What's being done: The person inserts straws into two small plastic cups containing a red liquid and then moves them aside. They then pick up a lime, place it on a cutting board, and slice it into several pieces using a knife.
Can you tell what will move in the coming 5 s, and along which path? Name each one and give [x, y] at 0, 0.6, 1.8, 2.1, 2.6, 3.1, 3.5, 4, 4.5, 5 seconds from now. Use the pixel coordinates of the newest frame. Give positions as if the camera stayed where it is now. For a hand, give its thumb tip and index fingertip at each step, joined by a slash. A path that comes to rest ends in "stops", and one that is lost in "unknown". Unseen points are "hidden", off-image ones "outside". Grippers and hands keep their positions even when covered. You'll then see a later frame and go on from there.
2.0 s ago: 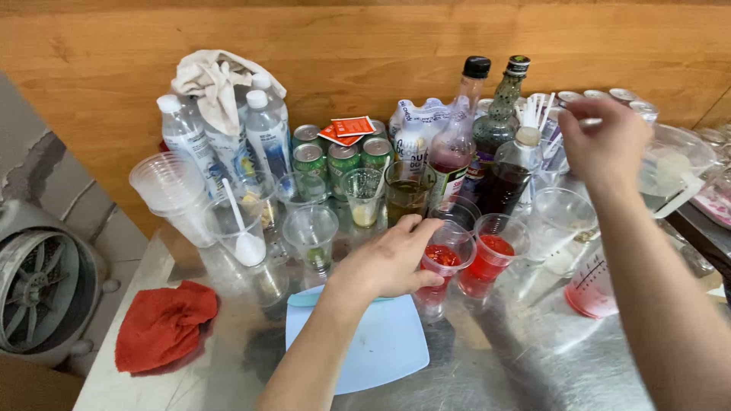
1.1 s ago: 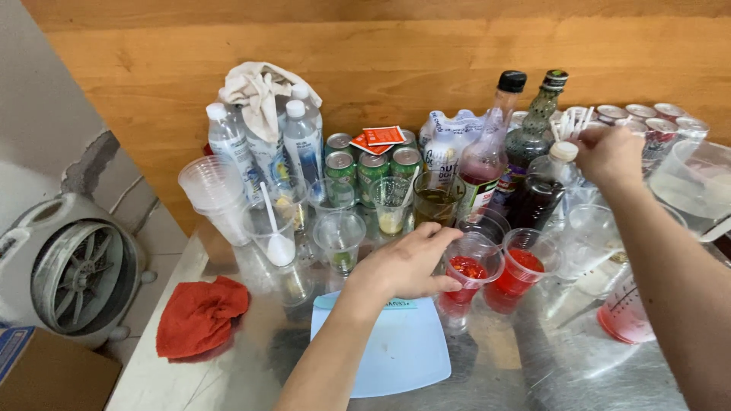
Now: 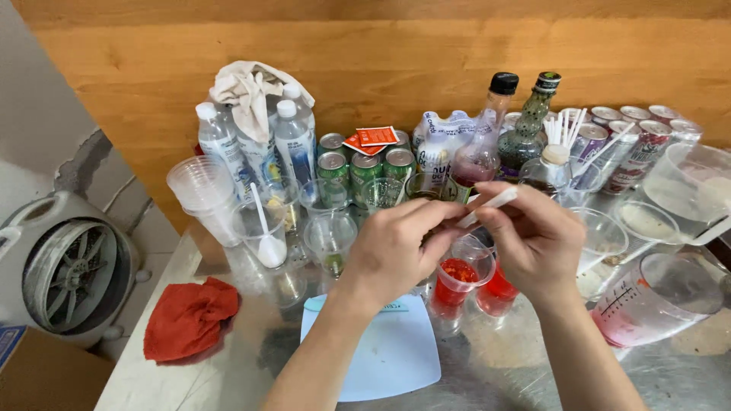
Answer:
white bendy straw: [477, 213] [442, 230] [454, 219] [461, 221] [455, 232] [466, 232] [477, 230] [479, 224] [475, 222] [469, 234]
white bendy straw: [485, 209] [507, 212] [512, 232] [522, 233] [519, 237] [529, 238] [546, 240] [551, 234] [541, 233] [534, 240]
left hand: [456, 230]/[463, 212] [438, 230]/[445, 199] [435, 202]/[434, 200] [456, 222]/[453, 211] [439, 229]/[443, 222] [458, 226]/[455, 228] [460, 223]/[466, 224] [467, 229]/[470, 220] [459, 225]/[465, 218] [463, 234]/[459, 231]
right hand: [479, 205]/[481, 193] [519, 195]/[525, 173] [465, 238]/[468, 236] [472, 233]/[470, 232] [463, 245]/[466, 241] [471, 241]/[472, 236] [481, 239]/[484, 236] [485, 230]/[486, 225] [482, 232]/[481, 226] [471, 239]/[476, 242]

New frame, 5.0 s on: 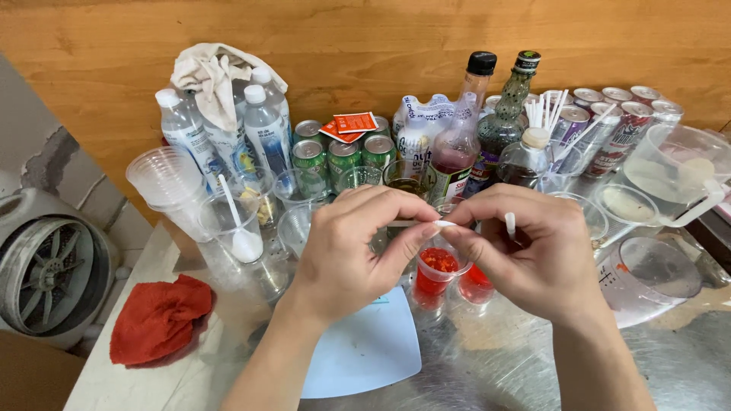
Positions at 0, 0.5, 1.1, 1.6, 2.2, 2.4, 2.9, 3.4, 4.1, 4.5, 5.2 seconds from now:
white bendy straw: [443, 225] [442, 224] [442, 231] [438, 217] [432, 228] [420, 239] [427, 244] hidden hidden hidden hidden
white bendy straw: [512, 229] [517, 230] [505, 231] [498, 220] [492, 205] [517, 207] [522, 210] [461, 241] [439, 238] stops
left hand: [436, 225]/[432, 222] [434, 223]/[430, 228] [442, 231]/[439, 224] [422, 209]/[416, 210] [411, 203]/[403, 209] [412, 214]/[407, 219] [429, 226]/[414, 211] [450, 233]/[452, 219] [414, 233]/[422, 229] [421, 229]/[420, 227] [417, 226]/[426, 229]
right hand: [446, 230]/[452, 232] [447, 229]/[450, 228] [442, 242]/[444, 234] [436, 228]/[440, 218] [451, 203]/[441, 198] [504, 177]/[477, 187] [529, 169]/[484, 193] [436, 264]/[441, 272] [434, 249]/[437, 241] [432, 247]/[436, 240] [437, 246]/[442, 236]

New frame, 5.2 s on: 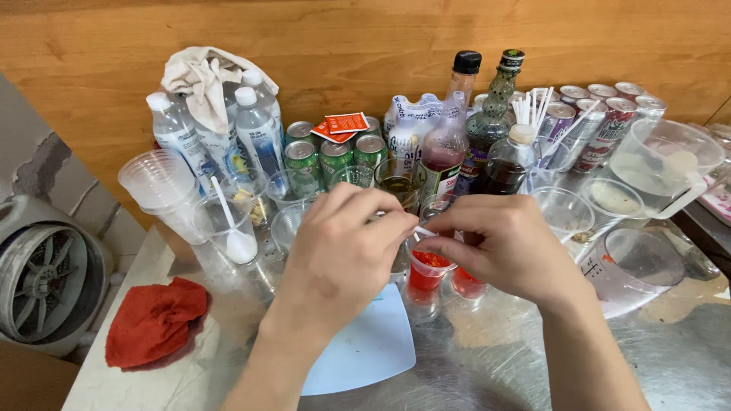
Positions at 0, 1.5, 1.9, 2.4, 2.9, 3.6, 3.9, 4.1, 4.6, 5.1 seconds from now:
white bendy straw: [425, 232] [438, 232] [442, 236] [442, 238] [442, 227] [439, 217] [441, 220] [437, 223] [448, 222] [481, 214]
left hand: [402, 224]/[410, 227] [411, 223]/[413, 229] [428, 238]/[430, 227] [419, 233]/[426, 237] [408, 222]/[410, 223] [424, 230]/[422, 224] [426, 233]/[418, 236] [426, 237]/[423, 239] [430, 238]/[432, 241] [441, 244]/[434, 226]
right hand: [422, 244]/[427, 234] [443, 244]/[450, 246] [445, 248]/[446, 244] [443, 249]/[445, 245] [468, 240]/[464, 229] [465, 238]/[461, 227] [449, 222]/[448, 201] [449, 218]/[446, 205] [454, 203]/[458, 205] [504, 187]/[515, 177]

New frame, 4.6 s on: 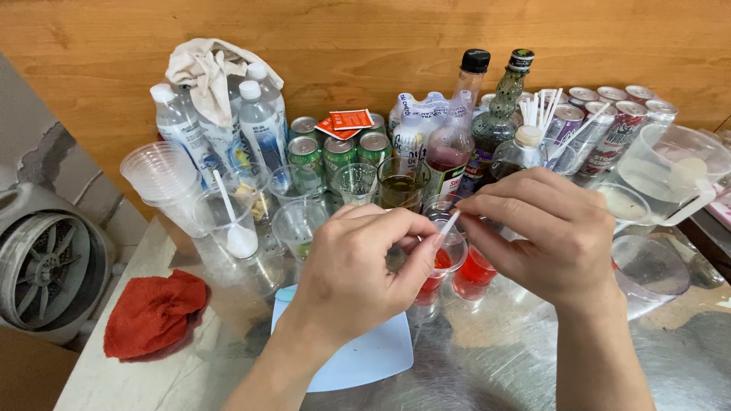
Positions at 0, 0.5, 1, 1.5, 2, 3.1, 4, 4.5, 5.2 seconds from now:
white bendy straw: [450, 224] [483, 217] [475, 200] [496, 212] [518, 219] [519, 227] [483, 218] [451, 220] [448, 217]
left hand: [430, 239]/[433, 243] [442, 246]/[435, 227] [430, 239]/[419, 238] [439, 247]/[430, 245] [448, 254]/[434, 257] [433, 257]/[416, 267] [384, 241]/[372, 245] [392, 242]/[378, 244] [389, 241]/[391, 227]
right hand: [456, 205]/[461, 207] [508, 189]/[520, 180] [506, 189]/[503, 174] [530, 209]/[528, 192] [551, 217]/[554, 205] [574, 224]/[603, 209] [580, 216]/[589, 194] [507, 187]/[510, 191] [494, 203]/[500, 191]

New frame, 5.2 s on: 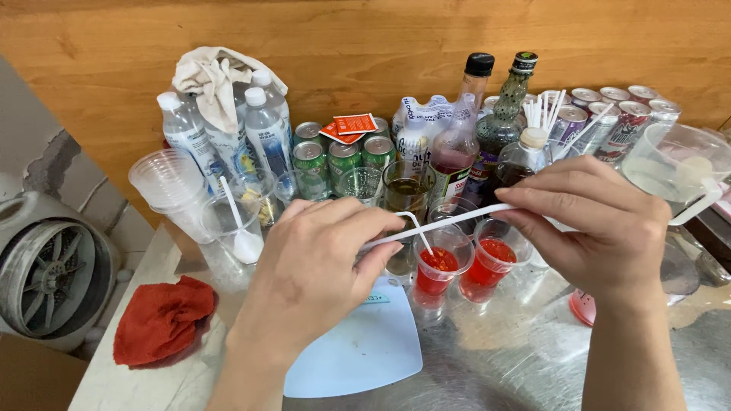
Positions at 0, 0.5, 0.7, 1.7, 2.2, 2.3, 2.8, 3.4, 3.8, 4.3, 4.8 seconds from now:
white bendy straw: [451, 220] [461, 241] [461, 245] [462, 267] [462, 271] [461, 270] [471, 265] [458, 248] [460, 252] [450, 247] [459, 237]
left hand: [393, 245]/[395, 231] [423, 247]/[436, 233] [418, 252]/[435, 238] [410, 262]/[440, 258] [412, 260]/[438, 262] [414, 254]/[437, 262] [398, 246]/[420, 263] [408, 249]/[415, 252] [420, 255]/[424, 257] [429, 244]/[420, 262] [425, 248]/[427, 253]
right hand: [497, 206]/[504, 194] [467, 254]/[478, 227] [467, 259]/[476, 232] [468, 266]/[480, 249] [462, 286]/[481, 253] [463, 282]/[483, 254] [513, 269]/[526, 251] [483, 272]/[502, 231] [482, 247]/[497, 234] [470, 234]/[465, 229] [496, 210]/[485, 216]

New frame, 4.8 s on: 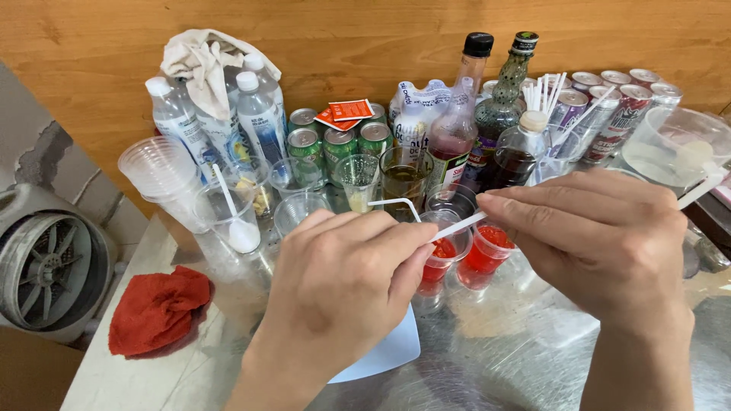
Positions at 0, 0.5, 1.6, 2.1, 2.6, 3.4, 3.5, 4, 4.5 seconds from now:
white bendy straw: [458, 226] [448, 220] [448, 233] [480, 248] [520, 208] [496, 227] [496, 227] [479, 245] [467, 249]
plastic cup of red drink with fruit bits: [436, 253] [436, 253] [436, 253] [436, 253] [436, 253] [436, 253] [436, 253] [433, 248] [426, 236]
plastic cup of red drink: [487, 248] [487, 248] [487, 248] [487, 248] [487, 248] [488, 246] [487, 246] [470, 260] [463, 266]
left hand: [423, 238]/[426, 243] [411, 229]/[410, 232] [411, 232]/[413, 238] [420, 247]/[433, 240] [423, 254]/[428, 208] [414, 296]/[399, 262] [407, 299]/[389, 272] [416, 255]/[409, 254] [429, 262]/[427, 258]
right hand: [496, 198]/[486, 204] [483, 216]/[480, 203] [473, 243]/[473, 233] [475, 283]/[450, 241] [550, 192]/[533, 189] [486, 264]/[477, 204] [485, 263]/[472, 207] [472, 283]/[456, 228] [456, 283]/[446, 246]

